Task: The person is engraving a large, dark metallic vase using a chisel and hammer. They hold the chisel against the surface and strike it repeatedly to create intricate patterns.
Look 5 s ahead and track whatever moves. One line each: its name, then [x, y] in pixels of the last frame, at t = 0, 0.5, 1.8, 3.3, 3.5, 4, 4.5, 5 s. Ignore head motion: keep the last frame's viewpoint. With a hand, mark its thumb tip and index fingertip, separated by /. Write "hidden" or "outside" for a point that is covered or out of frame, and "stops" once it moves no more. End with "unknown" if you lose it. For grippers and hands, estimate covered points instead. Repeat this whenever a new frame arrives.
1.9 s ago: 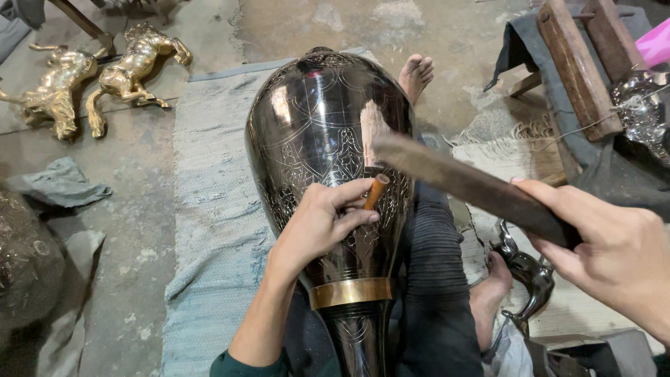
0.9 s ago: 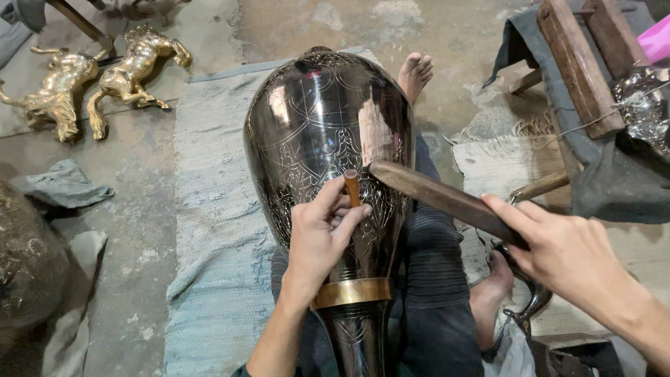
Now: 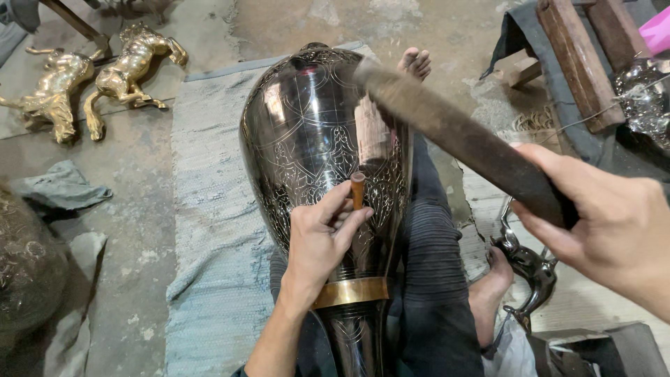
orange-handled chisel: [357, 193] [362, 195] [363, 196] [333, 218] [334, 217] [345, 200] [364, 194] [390, 204]
dark wooden striking stick: [466, 141] [472, 149] [466, 191] [394, 190] [417, 188] [445, 194] [472, 170] [536, 205]
left hand: [369, 210]/[357, 180] [372, 215]/[364, 182] [368, 216]/[365, 183] [345, 223]/[336, 216] [349, 224]/[339, 214] [357, 214]/[340, 181] [372, 215]/[363, 173] [387, 223]/[400, 184]
right hand: [520, 203]/[510, 145] [527, 219]/[512, 163] [531, 231]/[509, 171] [508, 214]/[441, 152] [521, 205]/[468, 148] [517, 235]/[486, 176] [530, 217]/[518, 159] [525, 270]/[542, 224]

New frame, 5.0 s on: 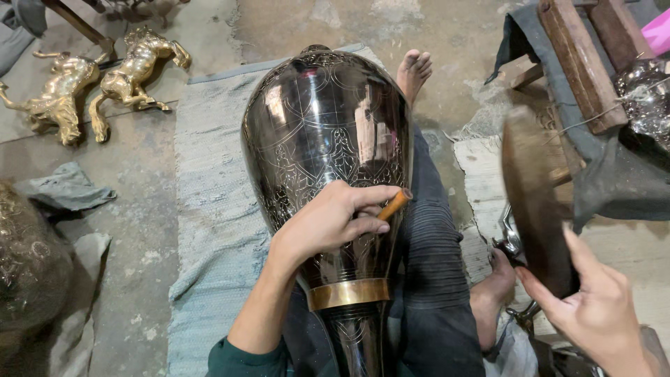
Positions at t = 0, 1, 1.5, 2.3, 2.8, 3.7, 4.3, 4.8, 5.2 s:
orange-handled chisel: [392, 206] [389, 211] [375, 205] [376, 212] [391, 226] [403, 240] [397, 227] [365, 211] [341, 225]
dark wooden striking stick: [538, 207] [475, 263] [452, 255] [473, 223] [494, 261] [476, 291] [511, 256] [460, 208] [437, 211]
left hand: [388, 225]/[401, 186] [382, 230]/[398, 192] [374, 227]/[378, 186] [376, 231]/[382, 195] [381, 244]/[403, 212] [386, 250]/[418, 232] [384, 243]/[408, 218] [367, 232]/[367, 199] [354, 234]/[344, 206]
right hand: [527, 273]/[545, 227] [497, 306]/[509, 263] [486, 297]/[496, 256] [524, 261]/[524, 211] [514, 307]/[523, 260] [486, 328]/[508, 296] [511, 303]/[517, 257] [531, 251]/[512, 195] [530, 243]/[497, 183]

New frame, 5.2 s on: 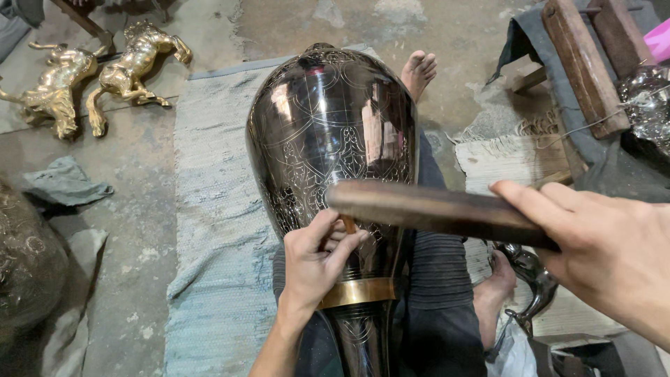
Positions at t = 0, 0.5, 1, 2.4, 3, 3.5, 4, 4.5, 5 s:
orange-handled chisel: [349, 224] [362, 202] [377, 207] [371, 215] [367, 215] [364, 214] [392, 212] [419, 226] [412, 222]
dark wooden striking stick: [445, 212] [461, 197] [476, 209] [462, 200] [422, 206] [454, 206] [484, 215] [488, 273] [505, 261]
left hand: [362, 233]/[353, 205] [369, 220]/[365, 180] [381, 226]/[382, 187] [379, 227]/[372, 194] [364, 232]/[354, 223] [375, 228]/[365, 200] [393, 231]/[396, 203] [403, 242]/[430, 216] [399, 239]/[425, 215]
right hand: [539, 245]/[507, 185] [529, 236]/[508, 185] [544, 247]/[523, 196] [543, 225]/[518, 170] [520, 223]/[494, 171] [532, 243]/[504, 193] [542, 265]/[534, 214] [494, 312]/[512, 279] [497, 294]/[519, 262]

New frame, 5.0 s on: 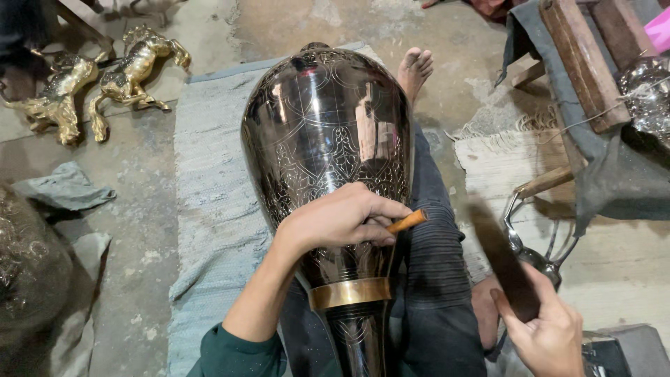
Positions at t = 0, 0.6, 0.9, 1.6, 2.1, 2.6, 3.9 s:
orange-handled chisel: [405, 222] [371, 202] [371, 205] [379, 215] [368, 221] hidden [352, 220]
dark wooden striking stick: [504, 260] [468, 216] [488, 172] [501, 203] [466, 218] [424, 215] [449, 204]
left hand: [392, 240]/[419, 215] [377, 225]/[373, 183] [377, 226]/[371, 187] [377, 234]/[387, 199] [373, 237]/[374, 204] [356, 237]/[345, 226] [364, 233]/[351, 207]
right hand: [495, 294]/[517, 260] [500, 262]/[505, 214] [531, 232]/[522, 175] [523, 254]/[517, 206] [528, 248]/[514, 192] [512, 223]/[473, 172] [527, 239]/[493, 182]

